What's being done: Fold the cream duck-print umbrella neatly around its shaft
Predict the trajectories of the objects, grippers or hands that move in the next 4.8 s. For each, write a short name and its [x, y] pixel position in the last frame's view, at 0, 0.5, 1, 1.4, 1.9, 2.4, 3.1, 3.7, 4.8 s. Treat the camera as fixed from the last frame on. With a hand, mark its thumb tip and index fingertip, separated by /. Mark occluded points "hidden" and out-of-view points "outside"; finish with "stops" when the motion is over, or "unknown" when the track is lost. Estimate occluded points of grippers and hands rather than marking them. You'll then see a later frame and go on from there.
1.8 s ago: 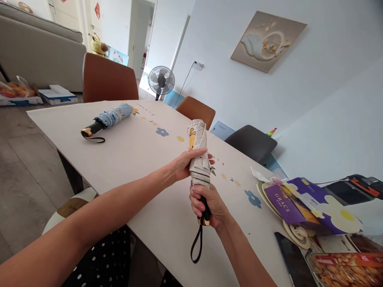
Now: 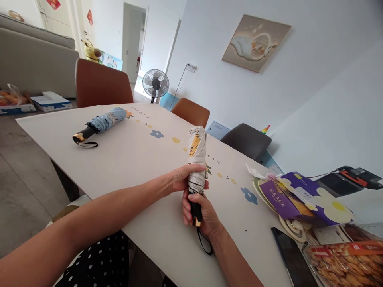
cream duck-print umbrella: [196, 169] [182, 138] [188, 138] [186, 158] [192, 168] [198, 172] [186, 164] stops
black smartphone: [294, 260] [294, 260] [294, 260] [294, 260] [294, 260] [294, 260] [294, 260] [296, 270] [282, 256]
left hand: [206, 166]/[205, 169] [193, 148]/[189, 146] [197, 152]/[193, 150] [194, 156]/[194, 157] [199, 165]/[198, 169] [206, 174]/[205, 182] [193, 166]/[192, 166] [195, 167]/[196, 168] [194, 168]/[195, 168]
right hand: [189, 195]/[188, 198] [190, 188]/[195, 176] unknown

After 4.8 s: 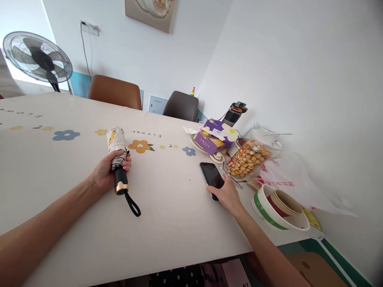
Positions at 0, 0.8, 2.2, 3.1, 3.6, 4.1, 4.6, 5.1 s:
right hand: [209, 185]/[223, 172] [223, 182]/[214, 183] [218, 181]/[211, 179] [222, 180]/[214, 180] [222, 183]/[211, 183] [226, 181]/[215, 182] [224, 185]/[211, 185] [227, 183]/[216, 185]

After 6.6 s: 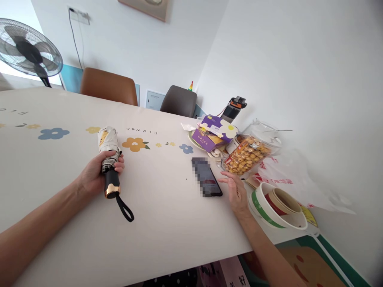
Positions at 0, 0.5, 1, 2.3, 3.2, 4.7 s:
cream duck-print umbrella: [109, 155] [109, 155] [109, 155] [109, 155] [110, 153] [113, 145]
black smartphone: [206, 177] [206, 177] [206, 176] [210, 172] [217, 175] [217, 175]
right hand: [231, 180]/[219, 180] [212, 182]/[221, 172] [205, 183]/[218, 171] [209, 180]/[222, 167] [184, 175]/[184, 183] [112, 165]/[118, 170]

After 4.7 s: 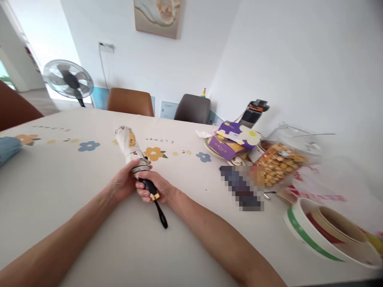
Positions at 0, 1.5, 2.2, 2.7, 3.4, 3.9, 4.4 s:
cream duck-print umbrella: [135, 157] [133, 160] [133, 162] [135, 162] [145, 156] [134, 147] [138, 147]
left hand: [139, 160]/[147, 162] [133, 156]/[143, 159] [124, 149]/[144, 160] [138, 163]/[139, 164] [121, 158]/[121, 159] [150, 167]/[155, 168] [147, 165]/[151, 166]
right hand: [135, 176]/[140, 181] [136, 170]/[134, 183] [140, 171]/[133, 190] [142, 169]/[133, 189] [137, 172]/[140, 179] [144, 175]/[148, 158] [146, 171]/[152, 158]

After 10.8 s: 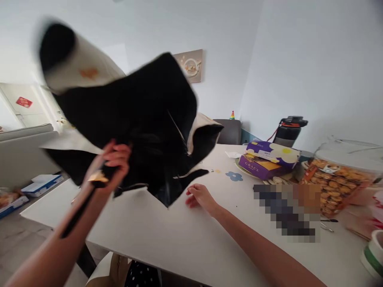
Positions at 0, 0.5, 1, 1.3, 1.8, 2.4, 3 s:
cream duck-print umbrella: [132, 124] [176, 169] [168, 168] [178, 167] [185, 171] [184, 173] [181, 172]
left hand: [128, 148]/[132, 146] [179, 173]/[183, 177] [187, 179]/[187, 184] [187, 179]/[188, 184] [179, 173]/[183, 174] [182, 179]/[178, 180] [180, 179]/[179, 182]
right hand: [189, 189]/[188, 193] [193, 192]/[193, 202] [182, 189]/[183, 188] [184, 190]/[184, 189] [186, 189]/[188, 190] [185, 177]/[181, 185] [182, 177]/[180, 182]

